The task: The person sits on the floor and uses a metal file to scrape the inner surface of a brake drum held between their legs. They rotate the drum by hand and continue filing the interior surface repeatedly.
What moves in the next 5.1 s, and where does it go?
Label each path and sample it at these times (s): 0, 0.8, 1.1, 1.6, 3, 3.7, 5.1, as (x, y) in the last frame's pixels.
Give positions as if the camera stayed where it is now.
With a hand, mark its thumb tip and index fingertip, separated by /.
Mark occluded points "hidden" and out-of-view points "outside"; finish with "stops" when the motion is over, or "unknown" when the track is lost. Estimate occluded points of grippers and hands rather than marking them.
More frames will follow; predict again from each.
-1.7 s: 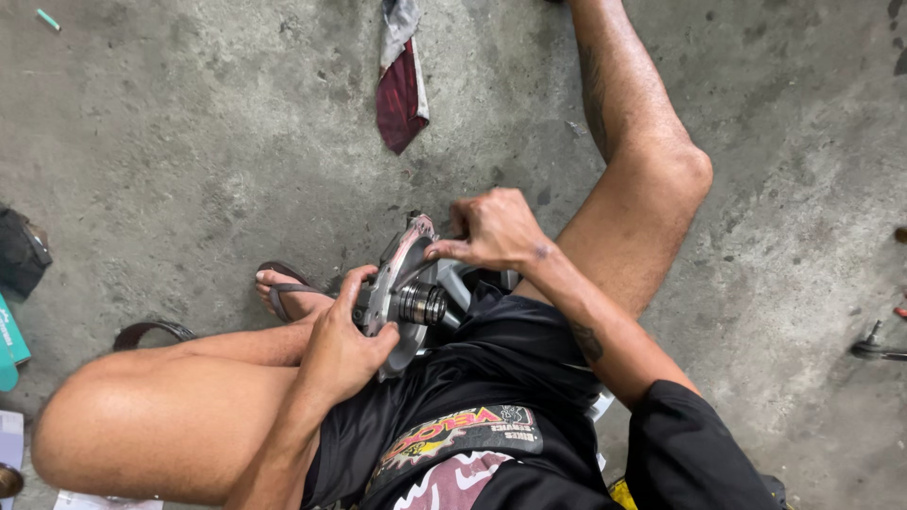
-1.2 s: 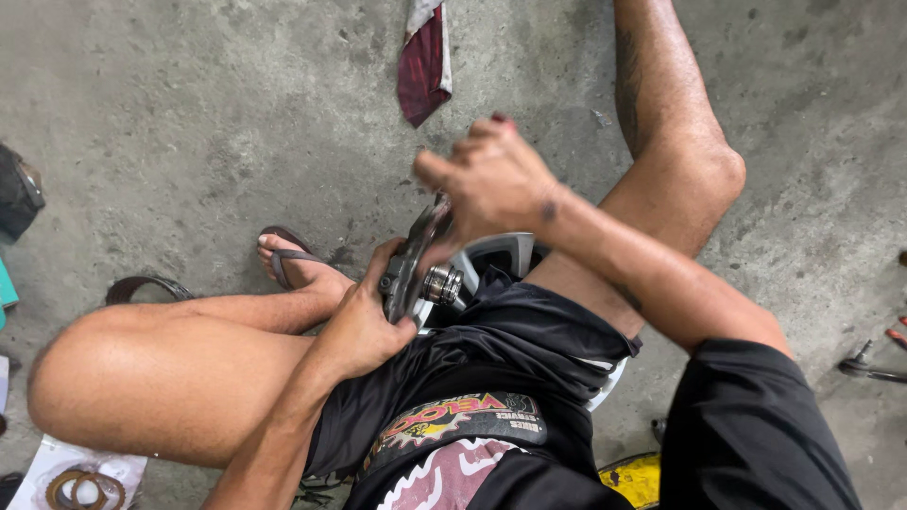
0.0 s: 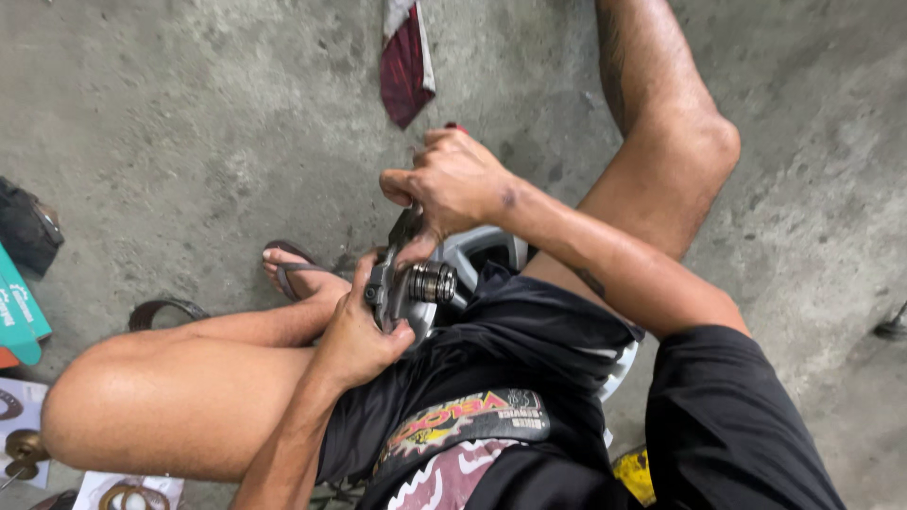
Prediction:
wire brush with red handle: (419, 210) (446, 187) (446, 192) (411, 220) (424, 211) (444, 162) (459, 157)
right hand: (410, 253)/(418, 181) (412, 217)/(436, 165) (402, 229)/(428, 182) (413, 231)/(428, 186) (427, 238)/(411, 223) (432, 187)/(432, 182) (443, 184)/(429, 163)

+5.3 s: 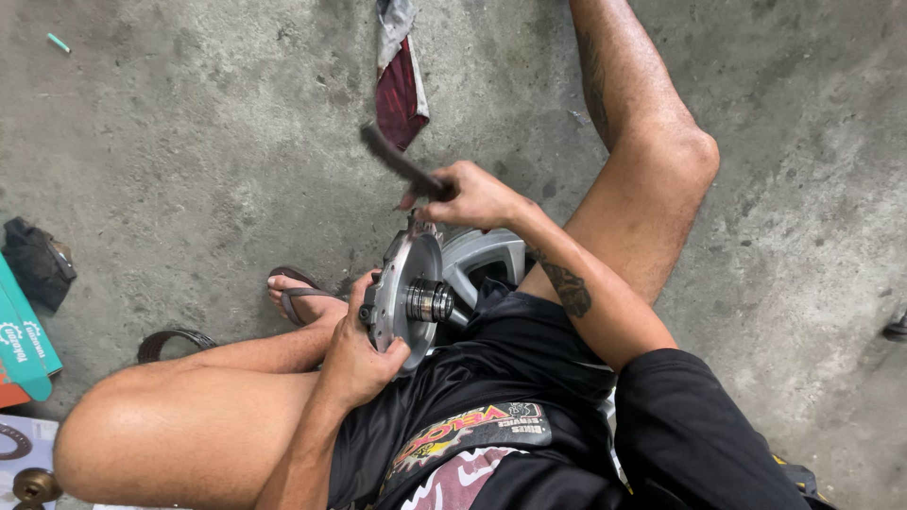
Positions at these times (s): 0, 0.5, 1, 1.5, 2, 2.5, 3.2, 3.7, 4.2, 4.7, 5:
wire brush with red handle: (432, 187) (420, 198) (420, 200) (418, 197) (449, 180) (490, 171) (419, 216) (426, 204) (409, 223) (439, 206) (436, 204)
right hand: (421, 220)/(406, 206) (418, 232)/(410, 230) (420, 233)/(407, 232) (421, 231)/(407, 233) (444, 185)/(423, 152) (499, 181)/(473, 136) (431, 198)/(386, 166) (422, 206)/(372, 166) (427, 203)/(381, 175) (423, 202)/(397, 181) (419, 204)/(400, 185)

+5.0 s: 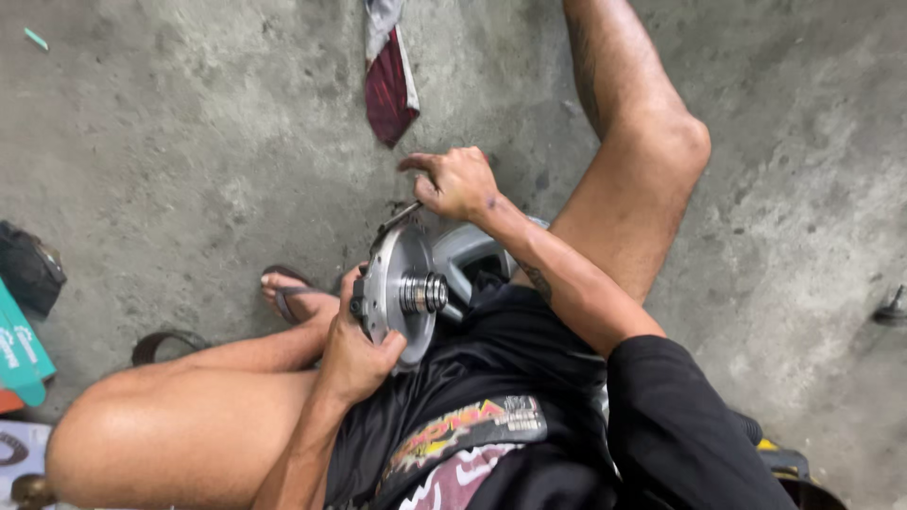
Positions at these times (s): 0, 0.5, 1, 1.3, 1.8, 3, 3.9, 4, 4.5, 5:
wire brush with red handle: (429, 198) (401, 231) (434, 209) (438, 199) (412, 235) (421, 259) (443, 217) (427, 238) (456, 188) (403, 230)
right hand: (412, 199)/(392, 179) (413, 211)/(394, 200) (418, 195)/(406, 183) (417, 197)/(400, 179) (415, 212)/(396, 200) (429, 220)/(421, 192) (432, 202)/(412, 147) (432, 208)/(404, 156) (437, 191)/(422, 144) (429, 209)/(378, 166)

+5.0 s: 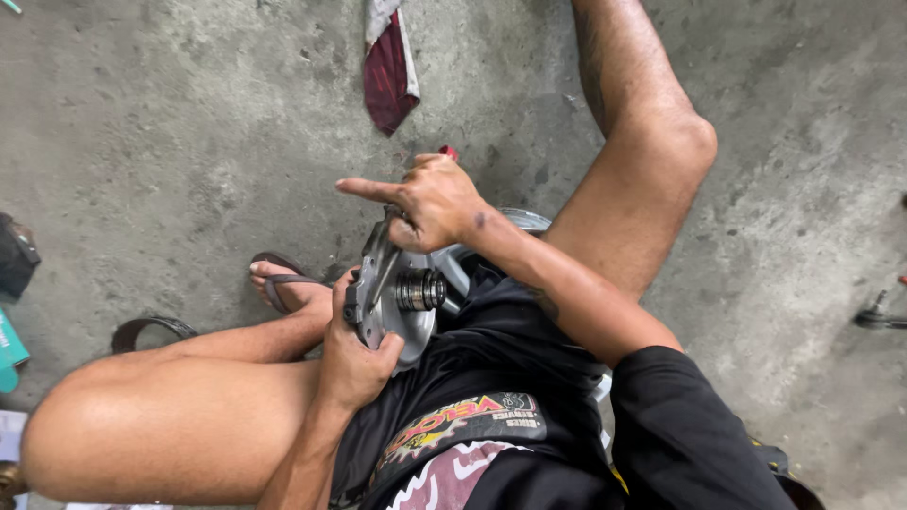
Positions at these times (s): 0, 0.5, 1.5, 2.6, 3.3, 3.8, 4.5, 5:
wire brush with red handle: (401, 227) (437, 189) (422, 184) (399, 212) (389, 217) (407, 201) (388, 219) (397, 184)
right hand: (428, 205)/(375, 161) (430, 184)/(380, 128) (410, 179)/(359, 135) (391, 192)/(341, 159) (385, 194)/(350, 173) (387, 192)/(363, 162) (374, 218)/(347, 189) (374, 199)/(357, 169)

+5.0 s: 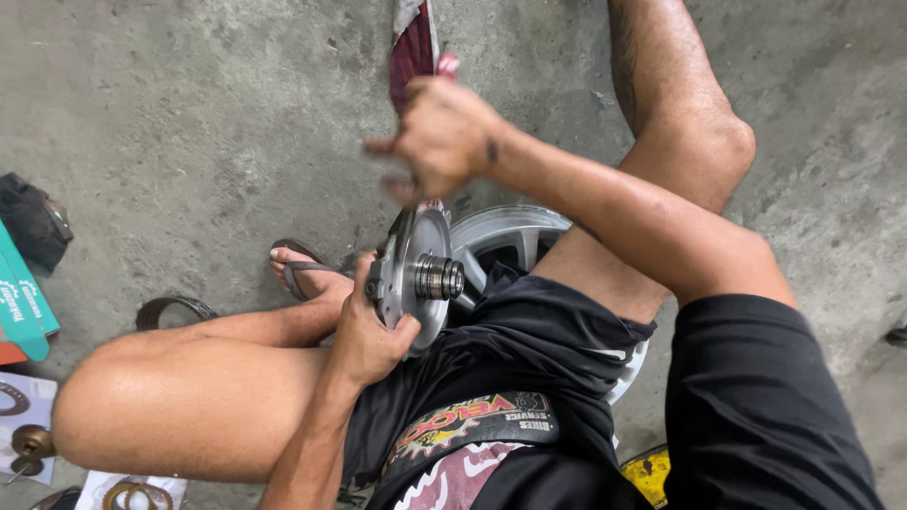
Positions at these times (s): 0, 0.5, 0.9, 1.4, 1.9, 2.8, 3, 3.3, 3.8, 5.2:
round metal drum with central shaft: (418, 276) (410, 272) (410, 295) (404, 294) (412, 301) (421, 293) (419, 291) (418, 290) (419, 294) (423, 297)
wire brush with red handle: (418, 170) (491, 126) (533, 150) (536, 147) (539, 166) (447, 207) (423, 221) (412, 237) (441, 182) (458, 191)
left hand: (409, 313)/(390, 252) (402, 314)/(373, 253) (397, 312)/(384, 276) (391, 317)/(380, 280) (406, 322)/(386, 289) (398, 352)/(392, 265) (392, 349)/(393, 264) (391, 348)/(394, 262) (389, 355)/(389, 271) (389, 358)/(386, 270)
right hand: (393, 184)/(378, 153) (458, 118)/(472, 79) (521, 157)/(523, 121) (559, 170)/(557, 146) (575, 122)/(575, 102) (443, 104)/(459, 127) (436, 119)/(446, 125) (428, 127)/(434, 133) (445, 111)/(451, 115) (465, 127)/(474, 136)

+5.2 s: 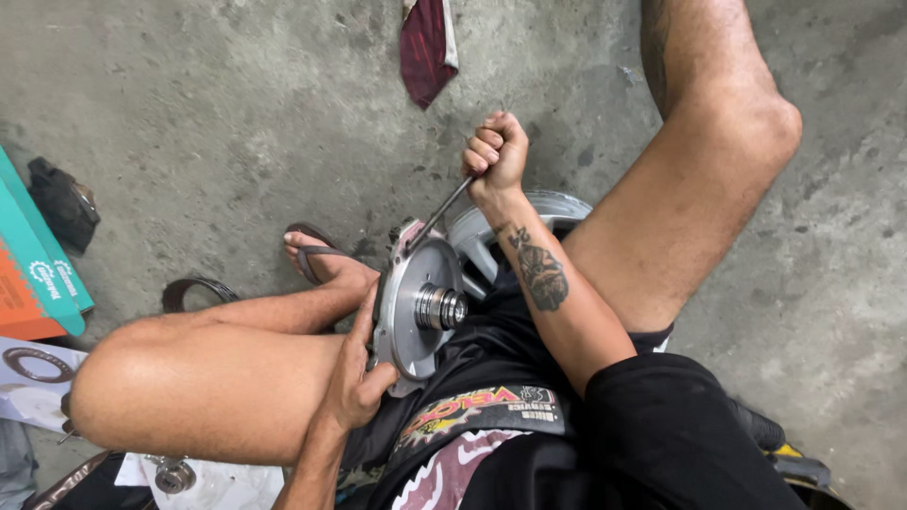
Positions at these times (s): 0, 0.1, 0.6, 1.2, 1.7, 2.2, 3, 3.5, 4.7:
wire brush with red handle: (462, 188) (434, 201) (443, 197) (425, 229) (460, 188) (427, 225) (437, 204) (465, 190) (427, 217)
left hand: (385, 368)/(383, 276) (386, 366)/(383, 275) (388, 363)/(382, 274) (389, 362)/(384, 277) (386, 362)/(381, 275) (388, 361)/(383, 274) (388, 363)/(381, 280) (387, 364)/(381, 275) (398, 347)/(405, 286)
right hand: (470, 120)/(478, 129) (462, 126)/(468, 131) (468, 125)/(476, 132) (473, 132)/(481, 136) (476, 129)/(483, 133) (461, 133)/(470, 137) (464, 127)/(473, 131) (485, 132)/(491, 137) (464, 114)/(468, 117)

